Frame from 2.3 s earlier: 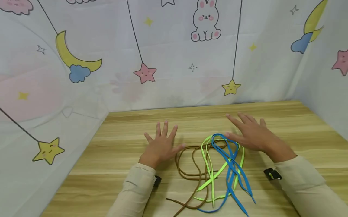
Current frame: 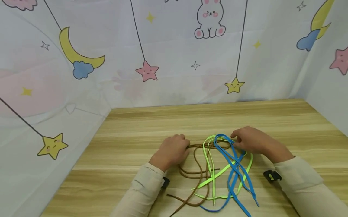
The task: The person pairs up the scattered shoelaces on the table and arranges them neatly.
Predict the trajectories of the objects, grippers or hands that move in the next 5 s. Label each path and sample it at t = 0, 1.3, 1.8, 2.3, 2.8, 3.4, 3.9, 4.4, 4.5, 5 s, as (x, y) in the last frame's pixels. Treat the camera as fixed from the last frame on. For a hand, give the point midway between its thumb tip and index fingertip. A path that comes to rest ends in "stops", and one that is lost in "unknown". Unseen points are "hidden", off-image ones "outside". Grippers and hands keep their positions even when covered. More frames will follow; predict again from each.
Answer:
brown shoelace: (217, 142) (222, 143) (222, 144) (222, 143) (219, 143) (210, 139) (216, 140) (227, 132) (231, 132) (235, 114)
left hand: (185, 148) (182, 150) (181, 150) (180, 148) (184, 137) (201, 137) (194, 130) (184, 121) (181, 119) (162, 110)
right hand: (227, 141) (228, 152) (231, 153) (231, 155) (219, 142) (204, 143) (213, 132) (227, 119) (228, 118) (234, 114)

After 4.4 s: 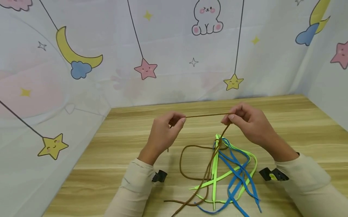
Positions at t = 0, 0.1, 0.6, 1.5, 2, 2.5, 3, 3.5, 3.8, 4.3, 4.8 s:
brown shoelace: (225, 130) (229, 129) (233, 112) (239, 108) (233, 108) (223, 102) (216, 98) (216, 99) (213, 103) (216, 104) (216, 104)
left hand: (183, 119) (180, 117) (160, 108) (143, 109) (136, 110) (136, 111) (137, 112) (136, 113) (135, 115) (139, 115) (137, 113)
right hand: (225, 116) (226, 115) (232, 111) (246, 106) (253, 107) (265, 97) (285, 83) (289, 83) (286, 86) (287, 87) (292, 87)

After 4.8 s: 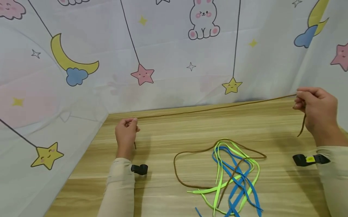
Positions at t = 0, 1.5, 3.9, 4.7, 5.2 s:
brown shoelace: (214, 108) (212, 123) (211, 124) (213, 123) (215, 124)
left hand: (134, 118) (128, 119) (122, 125) (116, 121) (117, 122)

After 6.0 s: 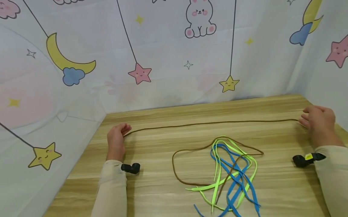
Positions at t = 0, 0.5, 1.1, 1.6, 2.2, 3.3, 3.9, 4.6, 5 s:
brown shoelace: (214, 140) (214, 140) (214, 140) (214, 140) (213, 141) (212, 145) (213, 141) (218, 126) (217, 121)
left hand: (124, 123) (131, 122) (148, 123) (168, 129) (178, 150) (189, 135) (190, 133) (176, 131) (165, 128)
right hand: (303, 107) (299, 106) (280, 105) (266, 101) (252, 104) (207, 136) (211, 146) (223, 127) (231, 118)

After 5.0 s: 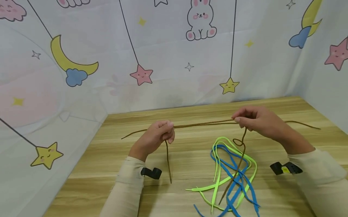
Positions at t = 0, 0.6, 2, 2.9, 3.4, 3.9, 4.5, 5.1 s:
brown shoelace: (217, 122) (215, 116) (206, 112) (204, 116) (204, 113) (204, 112) (204, 116) (206, 119)
left hand: (165, 129) (151, 122) (132, 116) (128, 116) (133, 117) (130, 117) (127, 119) (126, 122)
right hand: (230, 119) (235, 115) (243, 109) (249, 108) (257, 105) (265, 101) (268, 103) (272, 105)

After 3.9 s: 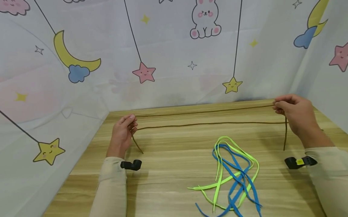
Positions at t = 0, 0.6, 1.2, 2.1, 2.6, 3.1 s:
brown shoelace: (207, 112) (207, 115) (208, 118) (209, 123) (211, 128) (210, 131)
left hand: (132, 115) (129, 117) (128, 120) (127, 125) (126, 127) (124, 128)
right hand: (269, 101) (272, 103) (276, 105) (283, 110) (290, 113) (290, 115)

